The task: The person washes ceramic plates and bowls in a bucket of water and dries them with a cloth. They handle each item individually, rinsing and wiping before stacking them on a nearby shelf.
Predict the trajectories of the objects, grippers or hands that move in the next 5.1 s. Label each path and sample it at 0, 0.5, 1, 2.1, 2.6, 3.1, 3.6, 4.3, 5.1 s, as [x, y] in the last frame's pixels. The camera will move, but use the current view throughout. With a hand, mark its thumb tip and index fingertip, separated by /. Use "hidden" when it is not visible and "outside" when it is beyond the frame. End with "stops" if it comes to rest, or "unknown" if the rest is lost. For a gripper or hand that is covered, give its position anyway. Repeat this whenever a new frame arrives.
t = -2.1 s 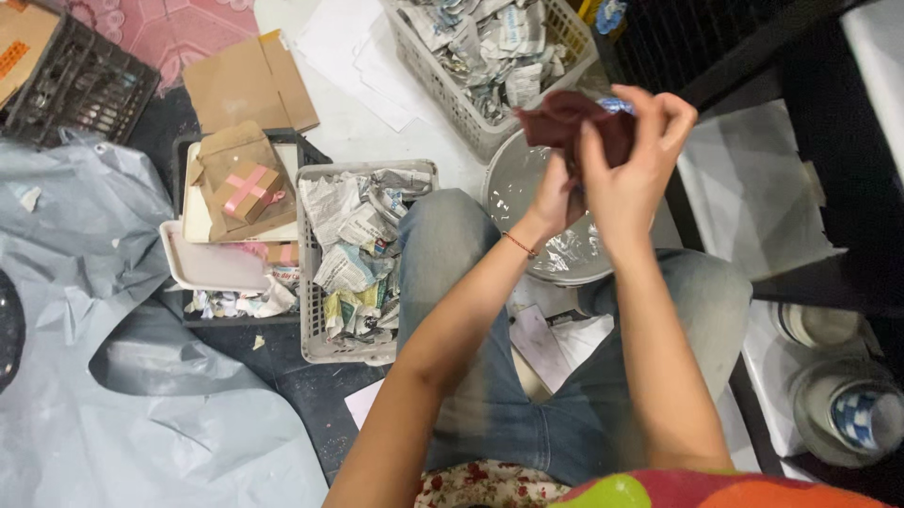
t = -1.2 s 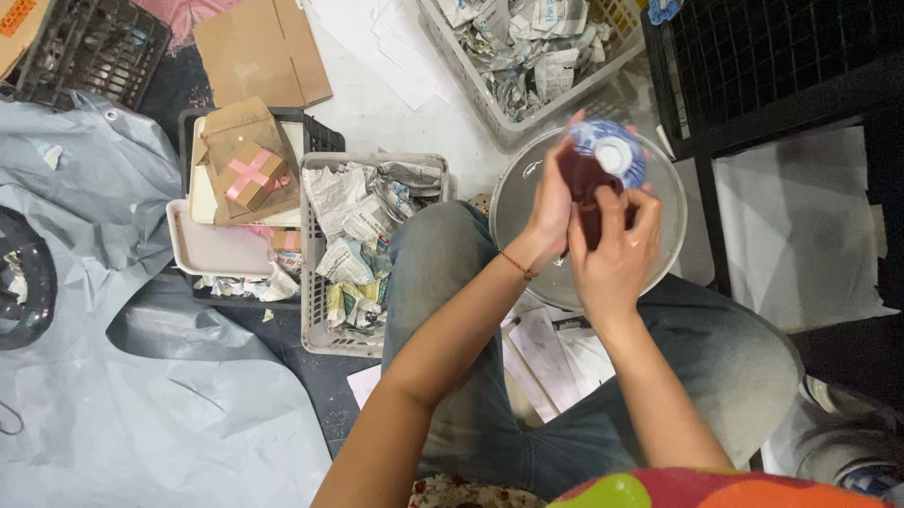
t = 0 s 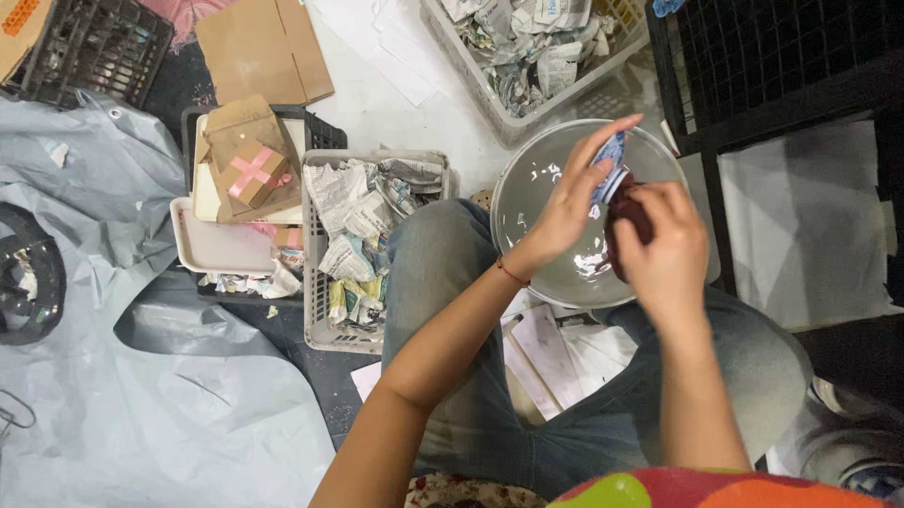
dark maroon cloth: [629, 226] [756, 166] [626, 245] [671, 197] [659, 225] [618, 233] [673, 228] [724, 185] [722, 215]
blue-and-white patterned bowl with blue inner rim: [609, 167] [617, 179] [638, 192] [637, 174] [605, 167] [606, 163] [612, 168] [625, 168] [640, 196]
left hand: [602, 163]/[623, 129] [587, 139]/[648, 115] [612, 161]/[613, 162] [604, 166]/[649, 156] [574, 157]/[614, 97] [565, 147]/[608, 98] [557, 141]/[625, 119] [596, 145]/[625, 113] [638, 197]/[636, 182]
right hand: [623, 221]/[629, 193] [794, 193]/[766, 145] [703, 192]/[671, 171] [605, 209]/[618, 195] [707, 208]/[679, 181] [576, 223]/[614, 198] [645, 255]/[665, 216] [709, 191]/[718, 160] [682, 201]/[740, 164]

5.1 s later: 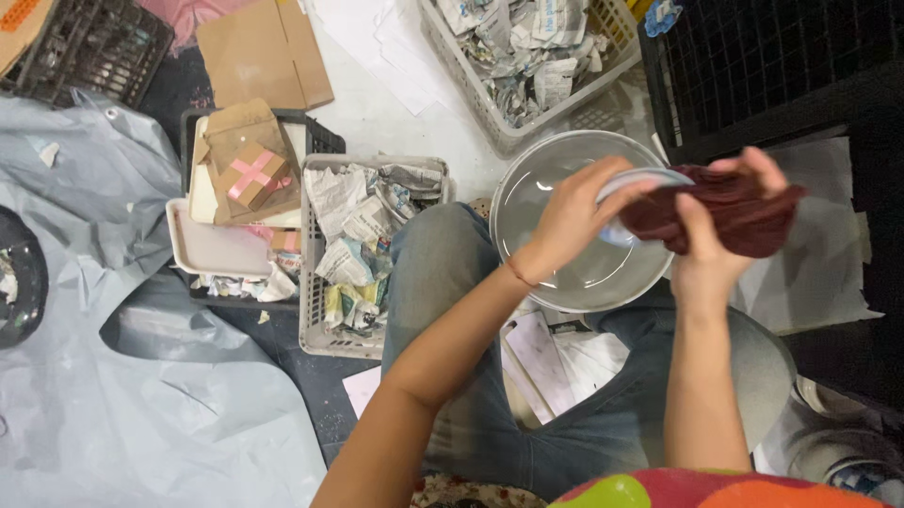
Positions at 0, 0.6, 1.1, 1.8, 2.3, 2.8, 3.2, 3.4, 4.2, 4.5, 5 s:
dark maroon cloth: [718, 212] [707, 208] [650, 249] [709, 221] [631, 221] [657, 206] [691, 204] [727, 271] outside [669, 487] [721, 386]
blue-and-white patterned bowl with blue inner rim: [638, 195] [628, 194] [614, 184] [623, 176] [621, 179] [616, 190] [631, 211] [648, 247] [694, 495] [708, 482] [787, 385]
left hand: [637, 195]/[635, 181] [621, 169]/[634, 165] [610, 151]/[650, 156] [604, 159]/[620, 153] [574, 152]/[623, 147] [584, 156]/[599, 170] [639, 185]/[649, 176] [657, 225]/[674, 206] [697, 454]/[702, 432] [702, 453]/[704, 425] [747, 363]/[739, 357]
right hand: [680, 198]/[735, 164] [704, 195]/[716, 172] [636, 234]/[671, 217] [720, 221]/[750, 182] [597, 225]/[607, 208] [621, 216]/[644, 196] [708, 211]/[688, 187] [725, 262]/[728, 251] outside [697, 498]/[694, 494] [763, 408]/[755, 402]

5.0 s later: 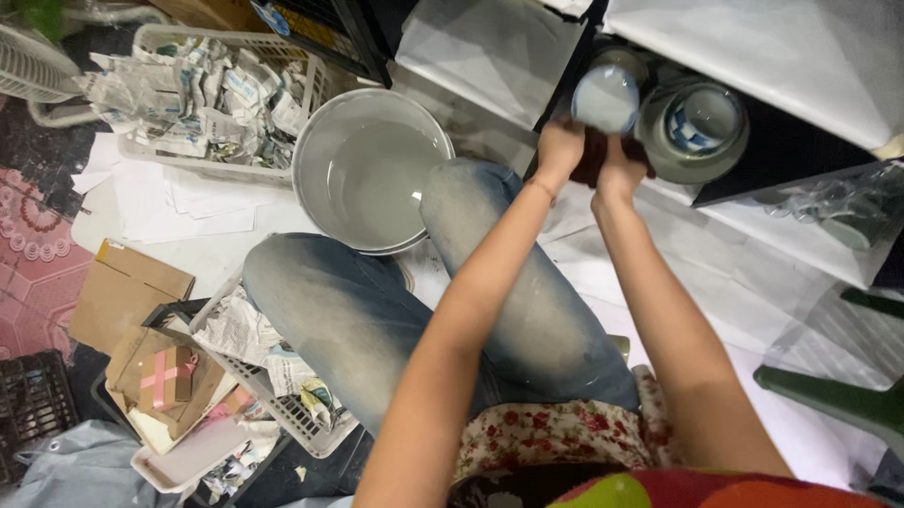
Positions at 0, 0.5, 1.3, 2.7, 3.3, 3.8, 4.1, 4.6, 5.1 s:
dark maroon cloth: [596, 152] [608, 130] [625, 163] outside outside stops
blue-and-white patterned bowl with blue inner rim: [606, 99] [618, 70] [621, 78] stops
small white dish with blue patterned outside: hidden hidden hidden hidden hidden hidden outside [699, 6] [665, 52]
left hand: [580, 117]/[578, 121] [591, 95]/[590, 94] [632, 113]/[605, 112] outside [679, 4]/outside outside outside [681, 5]/outside [648, 43]/[634, 16]
right hand: [612, 132]/[611, 135] [615, 111]/[611, 110] [627, 151]/[616, 143] [539, 71]/[526, 67] outside outside [722, 11]/outside [750, 39]/outside [749, 44]/outside

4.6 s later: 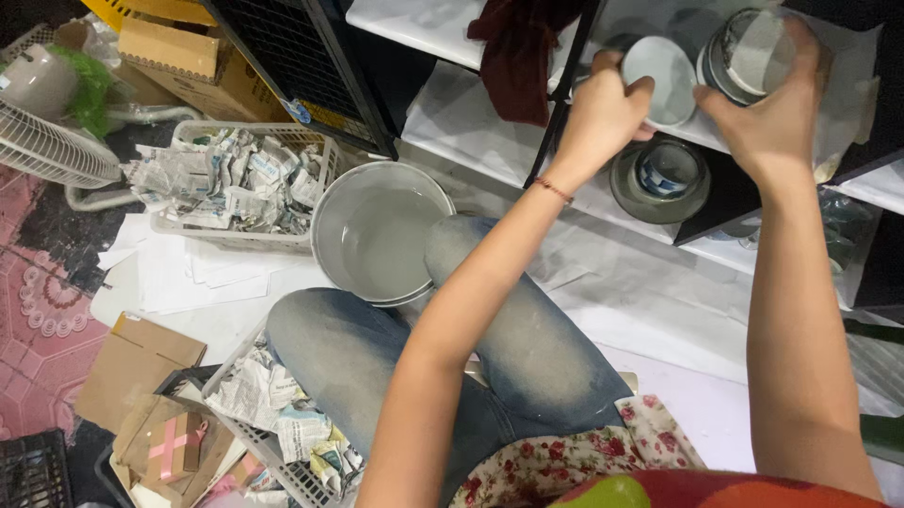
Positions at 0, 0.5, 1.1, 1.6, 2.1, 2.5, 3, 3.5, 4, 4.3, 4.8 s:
small white dish with blue patterned outside: [660, 80] [636, 115] [422, 210] [406, 225] [400, 234] [396, 229] [376, 234] [385, 236] [399, 249] [400, 253] [390, 230]
left hand: [645, 80]/[623, 64] [620, 108]/[607, 90] [412, 186]/[430, 178] [384, 214]/[394, 213] [362, 217]/[373, 212] [366, 221]/[387, 210] [361, 229]/[367, 221] [370, 234]/[382, 228] [366, 222]/[375, 226] [363, 217]/[369, 223] [363, 221]/[380, 220]
right hand: [707, 103]/[790, 31] [704, 106]/[812, 36] [423, 212]/[432, 165] [411, 212]/[409, 213] [409, 234]/[418, 226] [397, 235]/[408, 220] [382, 243]/[384, 237] [390, 250]/[380, 245] [403, 233]/[410, 242] [392, 234]/[403, 242] [396, 247]/[393, 238]

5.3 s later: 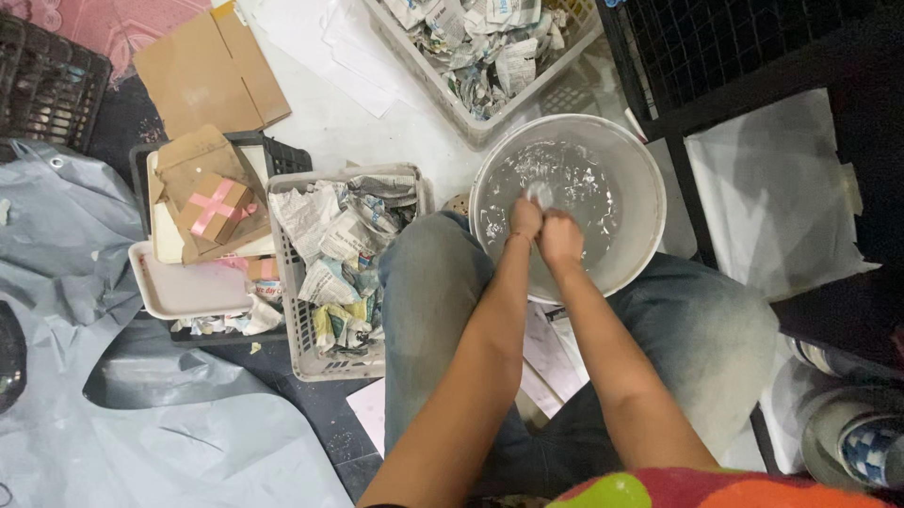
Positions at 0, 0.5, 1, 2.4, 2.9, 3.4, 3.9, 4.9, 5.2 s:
dark maroon cloth: outside outside outside [557, 191] [613, 160] [667, 179] [610, 210] [618, 212] [612, 225]
small white dish with blue patterned outside: [538, 196] [542, 202] hidden [547, 191] [571, 172] [603, 194] [580, 169] [564, 201] [570, 192]
left hand: [537, 187]/[531, 182] [543, 210]/[537, 207] [565, 229]/[572, 206] [509, 189]/[559, 157] [579, 164]/[588, 136] [595, 178]/[587, 139] [556, 164]/[603, 142] [538, 186]/[568, 160] [566, 184]/[559, 152]
right hand: [540, 228]/[544, 216] [539, 246]/[546, 236] [604, 306]/[604, 276] [565, 239]/[569, 219] [624, 189]/[632, 175] [630, 189]/[622, 162] [575, 224]/[624, 199] [594, 217]/[621, 207] [581, 226]/[610, 213]

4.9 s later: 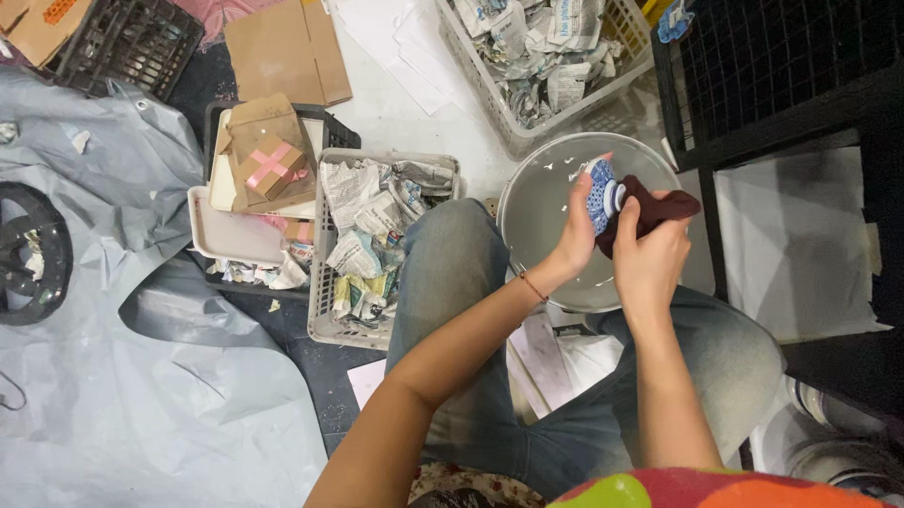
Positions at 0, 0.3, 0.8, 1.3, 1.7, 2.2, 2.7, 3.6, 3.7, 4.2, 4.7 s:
dark maroon cloth: [650, 212] [643, 223] [684, 210] [641, 211] [652, 205] [702, 207] [764, 353] [675, 501] [682, 469] [744, 394] [750, 387]
small white dish with blue patterned outside: [602, 195] [609, 185] [638, 178] [622, 168] [600, 186] [634, 196] [731, 341] [743, 476] [756, 451] [832, 393] [840, 387]
left hand: [580, 176]/[611, 160] [607, 176]/[604, 150] [649, 191]/[654, 144] [610, 166]/[637, 155] [572, 154]/[616, 146] [635, 179]/[624, 170] [728, 306]/[759, 303] [747, 431]/[735, 427] [759, 411]/[746, 404] [794, 367]/[782, 368] [789, 358]/[777, 363]
right hand: [630, 201]/[654, 198] [617, 207]/[644, 201] [657, 191]/[676, 189] [628, 204]/[642, 193] [623, 197]/[640, 190] [711, 203]/[711, 190] [739, 370]/[782, 364] outside/[718, 496] [745, 488]/[731, 470] [808, 411]/[801, 401] [820, 399]/[797, 384]

